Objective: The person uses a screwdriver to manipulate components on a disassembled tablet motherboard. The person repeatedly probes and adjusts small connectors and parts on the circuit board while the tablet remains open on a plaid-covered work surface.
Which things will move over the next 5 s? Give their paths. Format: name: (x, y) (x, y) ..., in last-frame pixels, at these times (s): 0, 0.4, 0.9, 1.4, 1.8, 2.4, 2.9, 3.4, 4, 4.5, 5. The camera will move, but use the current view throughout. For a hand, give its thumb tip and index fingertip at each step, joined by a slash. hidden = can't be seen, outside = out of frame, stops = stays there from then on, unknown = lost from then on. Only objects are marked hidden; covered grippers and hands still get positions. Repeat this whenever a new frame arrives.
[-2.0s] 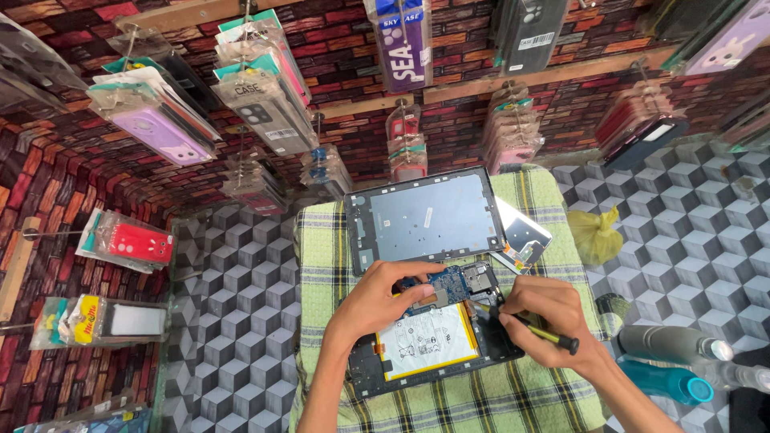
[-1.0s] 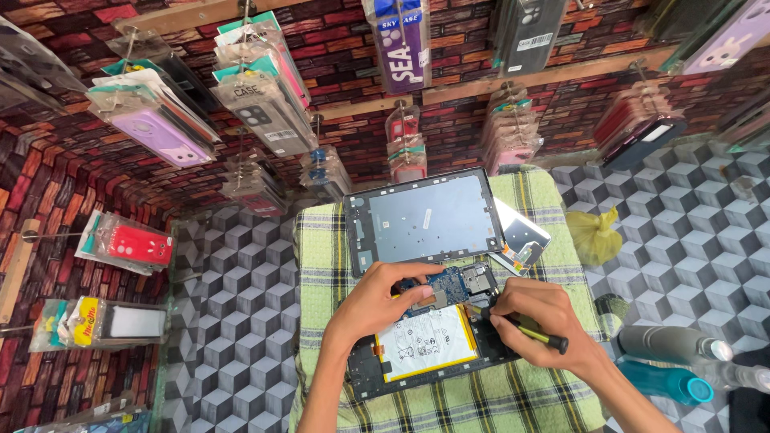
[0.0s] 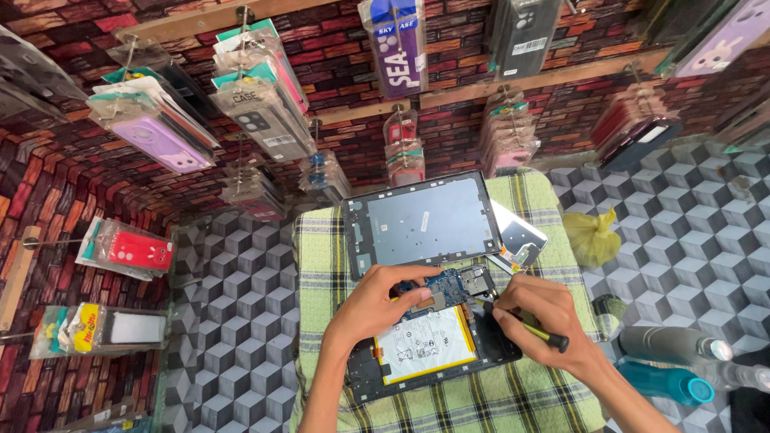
green and black screwdriver: (517, 322) (522, 324) (520, 324) (521, 326) (515, 322) (492, 313) (492, 312) (496, 318) (511, 316) (516, 326) (511, 318)
right hand: (499, 312)/(508, 312) (505, 313)/(512, 313) (503, 316)/(511, 316) (506, 315)/(514, 314) (498, 314)/(506, 314) (479, 321)/(481, 305) (478, 320)/(479, 305) (480, 317)/(485, 309) (490, 310)/(498, 306) (498, 320)/(506, 316) (491, 312)/(499, 312)

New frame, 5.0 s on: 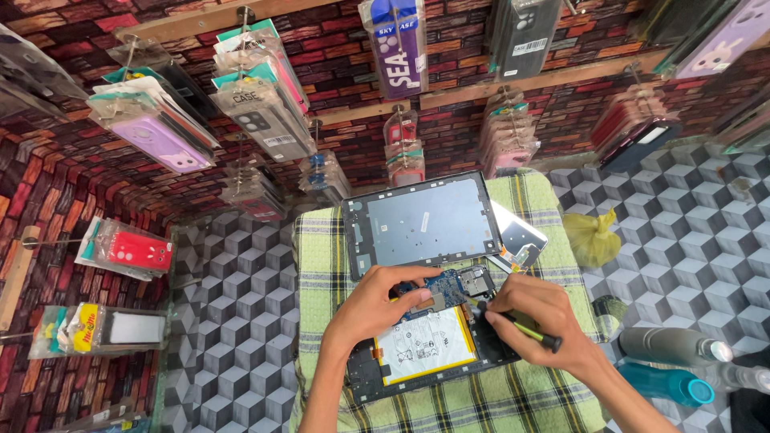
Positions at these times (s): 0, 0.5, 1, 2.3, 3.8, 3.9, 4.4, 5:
green and black screwdriver: (511, 320) (498, 312) (498, 310) (503, 315) (502, 319) (501, 325) (505, 323) (519, 331)
right hand: (492, 314)/(500, 314) (483, 313)/(488, 303) (482, 314)/(486, 301) (487, 310)/(497, 308) (487, 318)/(493, 312) (484, 321)/(491, 317) (492, 320)/(498, 318) (503, 322)/(513, 324)

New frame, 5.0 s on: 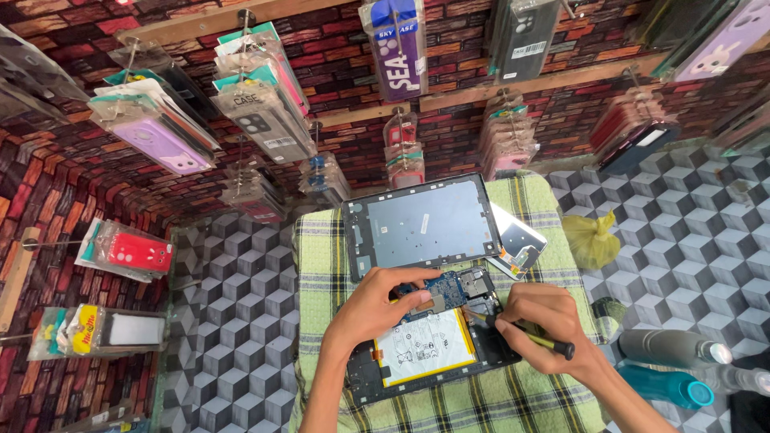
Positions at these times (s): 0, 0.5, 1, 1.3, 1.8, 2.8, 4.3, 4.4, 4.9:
green and black screwdriver: (519, 331) (520, 326) (522, 328) (516, 328) (517, 326) (511, 318) (492, 318) (492, 319) (499, 327)
right hand: (503, 322)/(512, 324) (502, 315)/(514, 317) (505, 317)/(517, 321) (500, 321)/(512, 323) (500, 315)/(512, 320) (496, 309)/(506, 313) (478, 324)/(486, 314) (477, 324)/(485, 315) (486, 325)/(494, 320)

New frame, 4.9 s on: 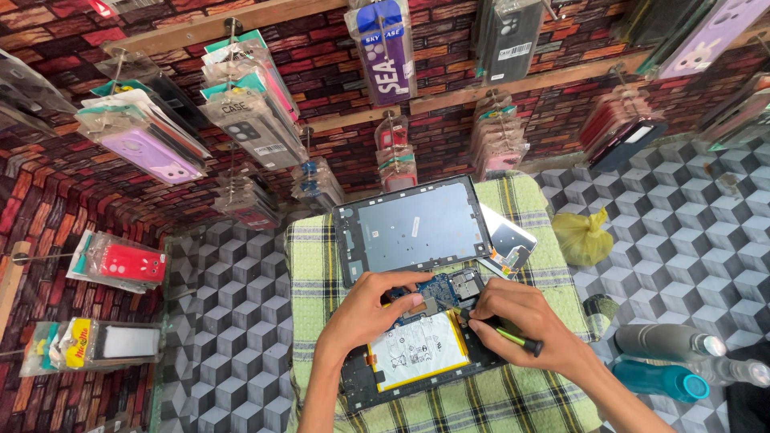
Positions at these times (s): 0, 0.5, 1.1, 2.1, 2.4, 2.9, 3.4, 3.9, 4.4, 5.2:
green and black screwdriver: (488, 326) (493, 329) (506, 332) (506, 329) (503, 329) (505, 328) (506, 326) (512, 322) (502, 316) (491, 314)
right hand: (476, 325)/(483, 319) (480, 326)/(487, 322) (492, 328)/(501, 326) (493, 322)/(501, 320) (489, 324)/(496, 322) (491, 323)/(498, 321) (492, 321)/(500, 319) (497, 313)/(506, 315) (486, 309)/(494, 308) (475, 315)/(478, 307)

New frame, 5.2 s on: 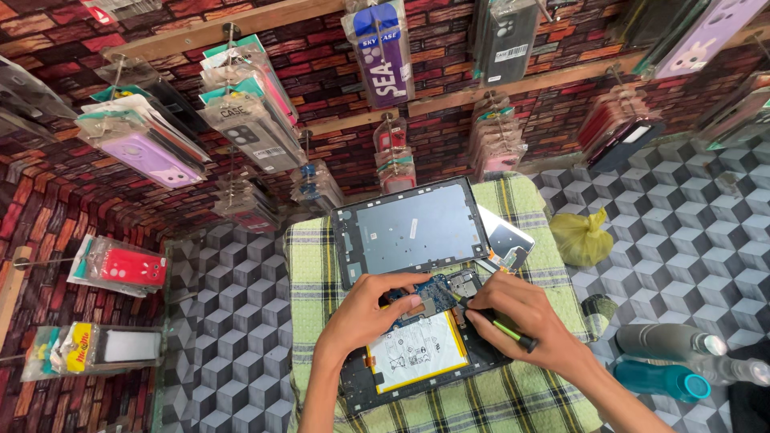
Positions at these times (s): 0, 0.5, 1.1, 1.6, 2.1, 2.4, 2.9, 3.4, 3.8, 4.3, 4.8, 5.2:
green and black screwdriver: (488, 316) (483, 317) (478, 319) (485, 325) (487, 327) (486, 327) (482, 325) (482, 325) (477, 329) (474, 324) (473, 324) (468, 332)
right hand: (472, 317)/(476, 309) (468, 320)/(473, 310) (464, 326)/(471, 315) (469, 326)/(478, 317) (471, 326)/(480, 319) (471, 325)/(478, 319) (468, 328)/(474, 319) (468, 332)/(473, 319) (469, 339)/(468, 322) (467, 333)/(461, 317) (466, 332)/(460, 315) (462, 336)/(453, 319)

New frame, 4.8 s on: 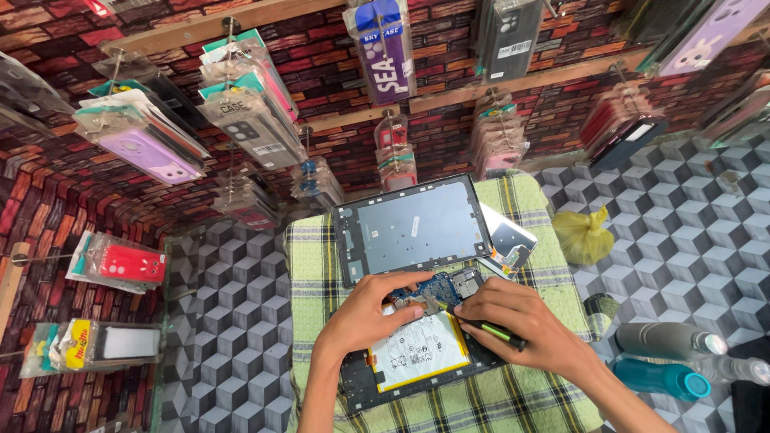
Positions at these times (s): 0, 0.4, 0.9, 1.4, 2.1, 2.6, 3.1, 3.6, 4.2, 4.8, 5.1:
green and black screwdriver: (475, 322) (470, 331) (467, 326) (475, 331) (466, 329) (468, 329) (477, 336) (477, 336) (479, 338) (497, 338) (503, 318)
right hand: (468, 330)/(462, 313) (464, 334)/(455, 317) (470, 341)/(454, 316) (474, 337)/(469, 320) (463, 334)/(456, 318) (465, 331)/(464, 320) (473, 333)/(468, 327) (474, 335)/(471, 329) (477, 333)/(474, 329) (487, 333)/(492, 329) (489, 318)/(492, 310)

